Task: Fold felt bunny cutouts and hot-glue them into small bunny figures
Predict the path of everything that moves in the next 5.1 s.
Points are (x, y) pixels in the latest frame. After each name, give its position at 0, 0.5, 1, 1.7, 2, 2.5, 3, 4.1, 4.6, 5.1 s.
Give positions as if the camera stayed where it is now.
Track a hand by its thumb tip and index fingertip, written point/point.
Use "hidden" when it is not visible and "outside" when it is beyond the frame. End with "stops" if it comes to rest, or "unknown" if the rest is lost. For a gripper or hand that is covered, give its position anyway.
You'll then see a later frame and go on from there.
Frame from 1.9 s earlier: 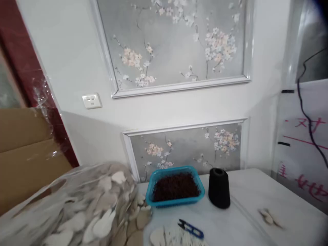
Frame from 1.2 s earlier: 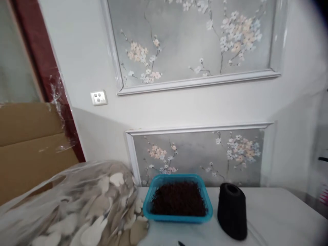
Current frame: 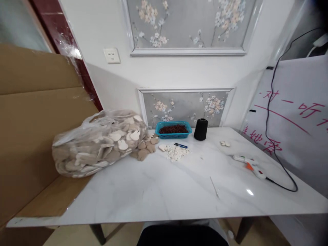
tan and cream felt bunny cutout: (162, 148) (162, 148) (162, 148) (166, 144) (174, 154) (182, 169) (181, 168) (183, 166) (183, 166) (180, 167)

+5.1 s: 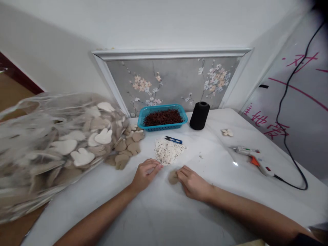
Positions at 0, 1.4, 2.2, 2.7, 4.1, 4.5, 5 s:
tan and cream felt bunny cutout: (173, 177) (184, 178) (189, 171) (191, 168) (192, 165) (199, 155) (177, 163)
left hand: (160, 167)/(162, 169) (187, 128)/(186, 123) (194, 109)/(189, 114) (182, 127)/(179, 130) (190, 129)/(188, 131) (179, 149)/(179, 153) (175, 180)/(178, 174)
right hand: (184, 181)/(179, 183) (195, 179)/(192, 183) (199, 171)/(199, 173) (201, 170)/(201, 172) (200, 166)/(201, 168) (207, 159)/(208, 160) (188, 166)/(185, 169)

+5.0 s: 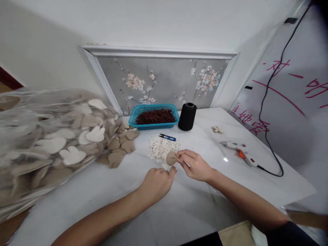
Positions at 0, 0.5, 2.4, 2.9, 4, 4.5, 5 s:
tan and cream felt bunny cutout: (172, 159) (173, 168) (177, 170) (182, 150) (185, 152) (179, 164) (178, 165)
left hand: (169, 175)/(172, 170) (167, 168)/(170, 169) (178, 150)/(176, 154) (181, 167)/(179, 169) (180, 154)/(177, 157) (177, 157)/(171, 160) (181, 177)/(174, 183)
right hand: (181, 161)/(179, 163) (182, 170)/(181, 174) (188, 171)/(191, 175) (188, 153)/(191, 154) (192, 155)/(193, 156) (186, 165)/(187, 167) (183, 164)/(185, 164)

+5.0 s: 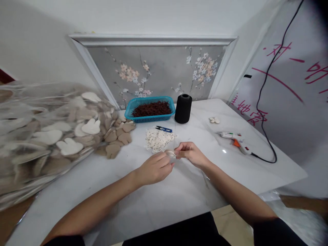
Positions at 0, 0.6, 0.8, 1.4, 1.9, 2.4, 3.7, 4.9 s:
tan and cream felt bunny cutout: (171, 154) (180, 146) (185, 140) (195, 136) (196, 134) (190, 127) (171, 137) (169, 150)
left hand: (172, 165)/(165, 171) (181, 161)/(171, 165) (188, 152)/(178, 157) (193, 140)/(189, 146) (199, 136)/(190, 142) (195, 132)/(184, 135) (165, 151)/(157, 158) (167, 155)/(169, 157)
right hand: (175, 153)/(177, 154) (187, 146)/(187, 147) (190, 140)/(192, 139) (202, 137)/(202, 136) (206, 135)/(203, 136) (197, 126)/(197, 125) (176, 140)/(177, 141) (174, 154)/(175, 156)

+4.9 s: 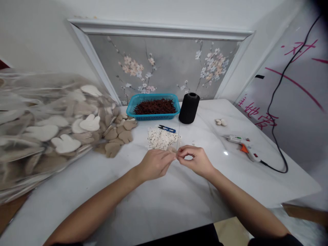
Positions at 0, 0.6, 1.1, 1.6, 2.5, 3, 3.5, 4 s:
tan and cream felt bunny cutout: (174, 153) (185, 153) (193, 155) (193, 153) (190, 150) (189, 147) (190, 144) (189, 145)
left hand: (171, 159)/(173, 161) (186, 153)/(188, 151) (194, 153)/(189, 154) (193, 154)/(187, 153) (187, 146)/(181, 148) (189, 142)/(180, 143) (188, 144)/(186, 140) (187, 142)/(182, 143)
right hand: (179, 158)/(179, 160) (186, 159)/(183, 158) (200, 155)/(199, 157) (200, 145)/(201, 150) (194, 150)/(196, 152) (193, 148)/(194, 150) (196, 137)/(194, 138) (193, 143)/(196, 148)

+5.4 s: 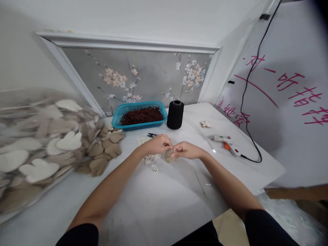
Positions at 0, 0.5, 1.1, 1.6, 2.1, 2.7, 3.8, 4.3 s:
tan and cream felt bunny cutout: (170, 155) (175, 137) (175, 136) (175, 135) (174, 141) (174, 146) (177, 141) (180, 137)
left hand: (173, 147)/(172, 151) (173, 143)/(173, 146) (170, 139)/(170, 144) (172, 142)/(171, 145) (173, 145)/(171, 149) (174, 143)/(170, 147) (178, 142)/(167, 144) (169, 131)/(159, 141)
right hand: (173, 156)/(177, 158) (178, 135)/(181, 141) (178, 138)/(179, 143) (179, 138)/(180, 142) (179, 142)/(180, 147) (177, 141)/(179, 146) (178, 142)/(181, 145) (178, 139)/(179, 142)

